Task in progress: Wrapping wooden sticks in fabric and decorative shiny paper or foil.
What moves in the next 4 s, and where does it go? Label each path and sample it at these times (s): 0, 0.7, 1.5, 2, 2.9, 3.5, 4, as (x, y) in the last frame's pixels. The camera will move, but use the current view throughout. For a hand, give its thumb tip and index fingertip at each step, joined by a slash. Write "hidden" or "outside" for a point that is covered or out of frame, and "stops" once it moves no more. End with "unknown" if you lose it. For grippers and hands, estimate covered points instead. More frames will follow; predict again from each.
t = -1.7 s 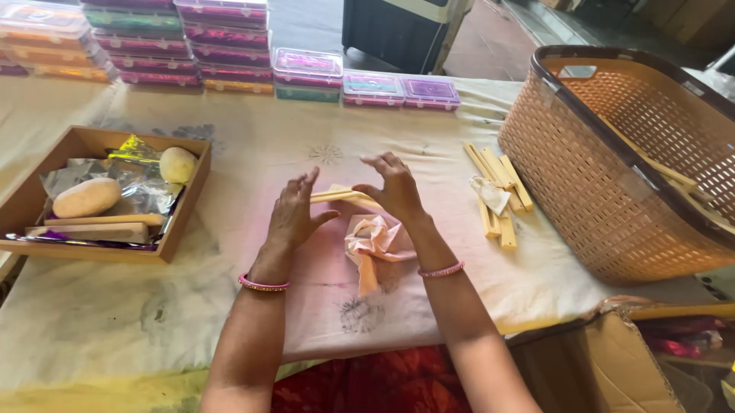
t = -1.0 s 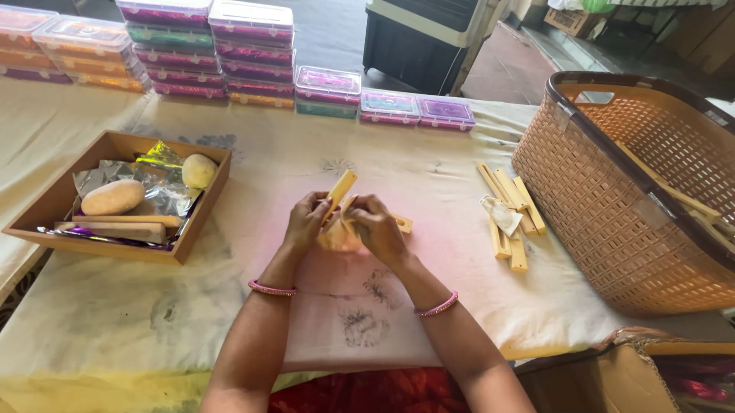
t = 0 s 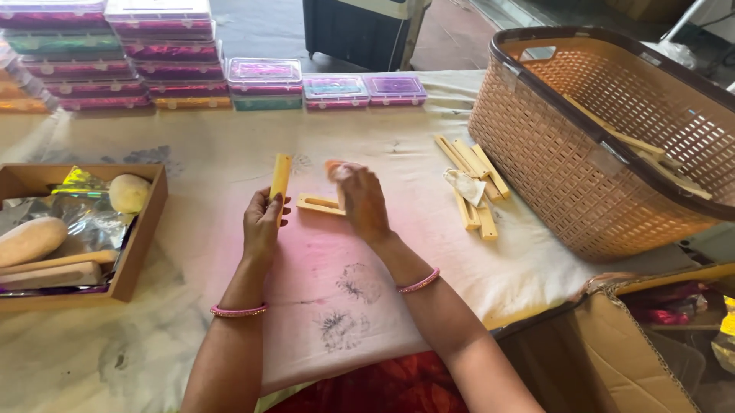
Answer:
pink cloth: (339, 174) (364, 186) stops
cream cloth scrap: (466, 186) (466, 186) (366, 177) (339, 192) (308, 242) stops
slotted wooden stick: (279, 187) (275, 186) (280, 190) (271, 184) (300, 189) (274, 183) (272, 204)
slotted wooden stick: (327, 206) (327, 206) (327, 206) (327, 206) (313, 198) (282, 189) (418, 109)
left hand: (279, 195)/(281, 189) (271, 188)/(275, 190) (276, 195)/(278, 191) (270, 188)/(281, 182) (304, 192)/(314, 188) (286, 191)/(284, 185) (282, 194)/(286, 199)
right hand: (345, 180)/(341, 173) (405, 169)/(421, 153) (359, 186)/(359, 178) (341, 195)/(348, 187) (323, 189)/(308, 177) (299, 208)/(300, 195) (417, 136)/(411, 140)

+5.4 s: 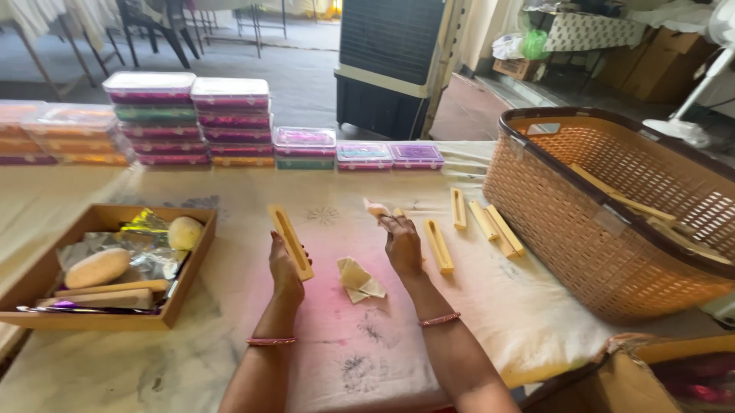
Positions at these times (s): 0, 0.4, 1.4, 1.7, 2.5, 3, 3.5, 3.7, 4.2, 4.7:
pink cloth: (378, 210) (349, 270) (365, 205) (338, 213) (332, 248) (351, 227) (349, 215) (372, 228) (354, 216) (318, 260)
cream cloth scrap: (359, 281) (359, 291) (484, 248) stops
slotted wooden stick: (292, 242) (287, 242) (357, 268) (339, 254) (333, 244) (344, 254) (342, 263) (344, 249) (343, 265) (336, 249)
left hand: (274, 233)/(295, 237) (269, 231)/(285, 231) (353, 243)/(365, 239) (332, 236)/(345, 227) (324, 235)/(334, 228) (340, 240)/(349, 238) (344, 241)/(355, 243) (345, 245)/(350, 237) (341, 241)/(355, 242) (323, 233)/(338, 222)
right hand: (389, 228)/(382, 216) (340, 276)/(357, 267) (366, 231)/(376, 202) (336, 244)/(349, 213) (338, 264)/(337, 246) (362, 235)/(359, 223) (353, 236)/(362, 210) (383, 218)/(381, 219) (347, 240)/(353, 210) (311, 279)/(306, 245)

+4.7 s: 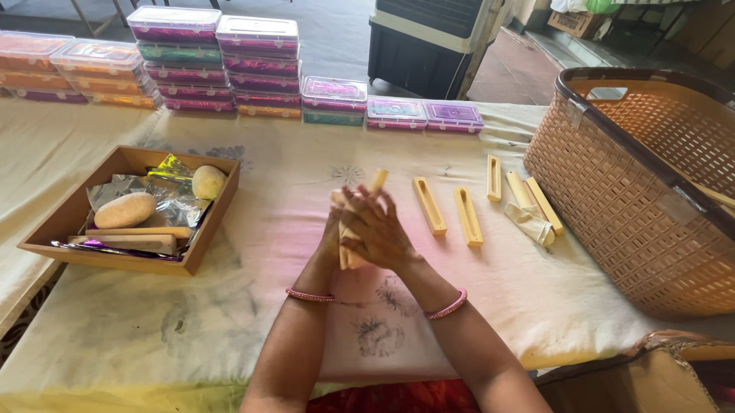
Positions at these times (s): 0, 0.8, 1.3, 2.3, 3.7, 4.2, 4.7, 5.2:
pink cloth: (348, 224) (356, 210) (382, 186) (350, 194) hidden hidden hidden (357, 214)
slotted wooden stick: (363, 212) (330, 193) (370, 208) (360, 221) (363, 202) (364, 204) (355, 198) (351, 201)
slotted wooden stick: (428, 205) (428, 205) (428, 205) (428, 205) (428, 205) (424, 193) (378, 159) (318, 187)
slotted wooden stick: (494, 178) (494, 178) (494, 178) (494, 178) (501, 167) (500, 185) (500, 207) (500, 207)
left hand: (350, 195)/(367, 185) (324, 188)/(331, 175) (364, 197)/(371, 186) (351, 202)/(368, 200) (363, 190)/(367, 185) (360, 193)/(364, 187) (353, 202)/(345, 189) (338, 188)/(351, 186)
right hand: (337, 241)/(332, 206) (347, 235)/(336, 206) (385, 194)/(392, 180) (350, 226)/(343, 198) (489, 188)/(502, 186) (421, 231)/(432, 224) (399, 186)/(409, 181) (355, 230)/(348, 218)

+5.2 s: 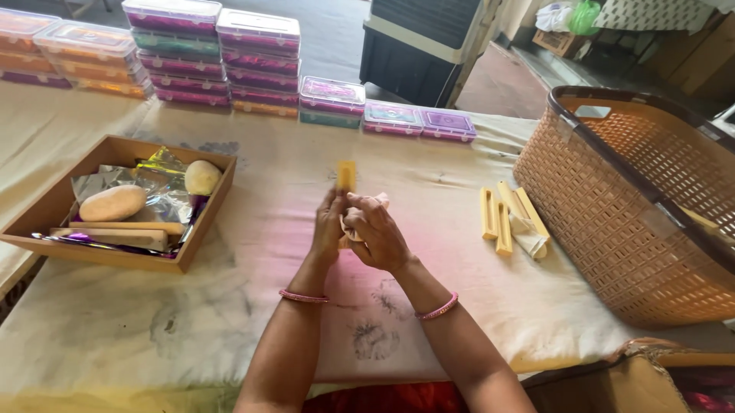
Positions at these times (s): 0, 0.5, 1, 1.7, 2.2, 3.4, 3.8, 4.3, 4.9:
pink cloth: (358, 218) (358, 236) (391, 196) (390, 206) (343, 202) (389, 207) (361, 217) (370, 220) (365, 232)
slotted wooden stick: (349, 204) (345, 207) (340, 210) (340, 210) hidden (347, 201) (377, 192) (327, 196) (332, 210)
slotted wooden stick: (346, 189) (359, 203) (376, 223) (383, 242) (361, 191) (405, 247) (405, 247) (405, 247) hidden
left hand: (338, 192)/(350, 190) (346, 195)/(350, 179) (369, 207)/(374, 194) (374, 216)/(382, 206) (349, 205)/(358, 191) (350, 210)/(331, 192) (344, 197)/(366, 191) (326, 198)/(317, 166) (327, 197)/(329, 187)
right hand: (356, 234)/(349, 222) (354, 226)/(354, 226) (393, 204)/(400, 198) (389, 199)/(389, 183) (321, 262)/(320, 225) (386, 206)/(391, 196) (352, 222)/(354, 193) (371, 215)/(372, 215) (350, 233)/(352, 216)

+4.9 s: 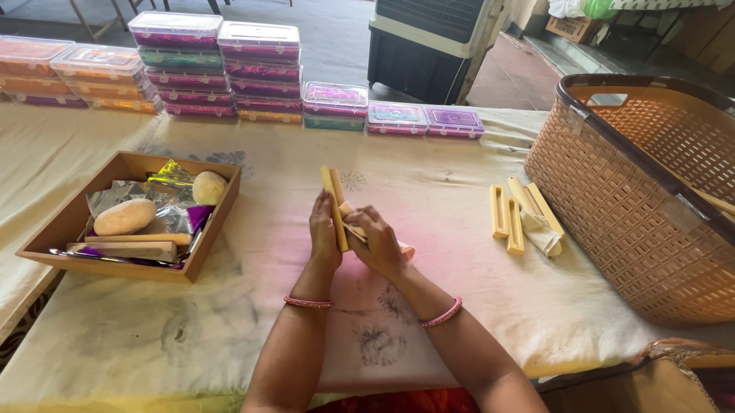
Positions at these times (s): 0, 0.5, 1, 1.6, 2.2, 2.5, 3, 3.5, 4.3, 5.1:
pink cloth: (365, 229) (366, 236) (393, 188) (393, 196) (358, 229) (363, 234) (387, 211) (383, 204) (411, 202) (396, 216)
slotted wooden stick: (334, 209) (340, 198) (373, 245) (358, 222) (342, 200) (341, 197) (358, 220) (367, 221) (374, 219) (377, 224)
left hand: (329, 196)/(331, 186) (329, 199)/(334, 184) (383, 215)/(388, 203) (389, 227)/(389, 208) (344, 202)/(329, 177) (344, 205)/(316, 179) (355, 217)/(342, 207) (365, 233)/(349, 217) (361, 239)/(348, 223) (356, 225)/(352, 220)
right hand: (350, 231)/(352, 214) (341, 235)/(337, 215) (393, 200)/(416, 167) (389, 196)/(388, 196) (363, 202)/(350, 193) (355, 227)/(357, 203) (383, 214)/(385, 198) (378, 208)/(390, 193) (397, 206)/(395, 194) (357, 226)/(359, 205)

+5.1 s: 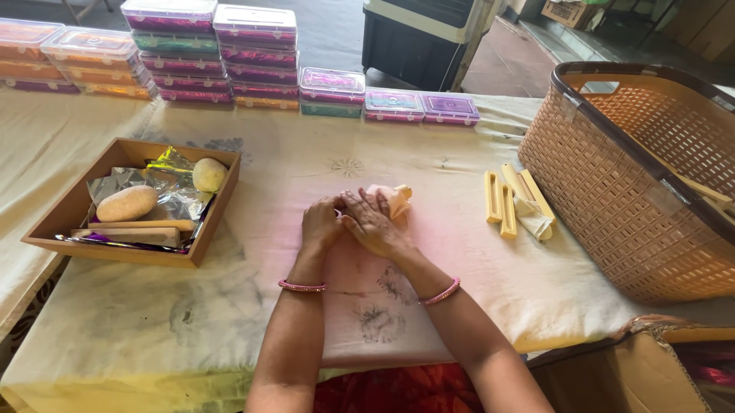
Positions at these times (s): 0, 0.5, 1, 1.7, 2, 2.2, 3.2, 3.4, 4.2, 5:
pink cloth: (390, 202) (421, 205) (405, 205) (389, 206) (414, 205) (425, 212) (395, 206) (366, 204) (366, 205) (386, 197)
slotted wooden stick: (371, 210) (373, 213) (385, 208) (400, 202) (370, 215) (377, 212) (389, 194) (383, 191) (363, 181) (365, 203)
left hand: (350, 211)/(345, 206) (363, 226)/(353, 212) (358, 221)/(352, 210) (357, 218)/(351, 207) (368, 223)/(357, 214) (368, 225)/(358, 211) (384, 206)/(381, 187) (370, 197)/(376, 183) (353, 188)/(364, 183) (360, 195)/(369, 191)
right hand: (351, 212)/(353, 191) (387, 190)/(397, 194) (347, 207)/(352, 194) (343, 216)/(344, 191) (372, 195)/(382, 188) (386, 190)/(400, 190) (414, 169)/(394, 169) (365, 195)/(378, 168) (369, 191)/(379, 160) (391, 185)/(391, 170)

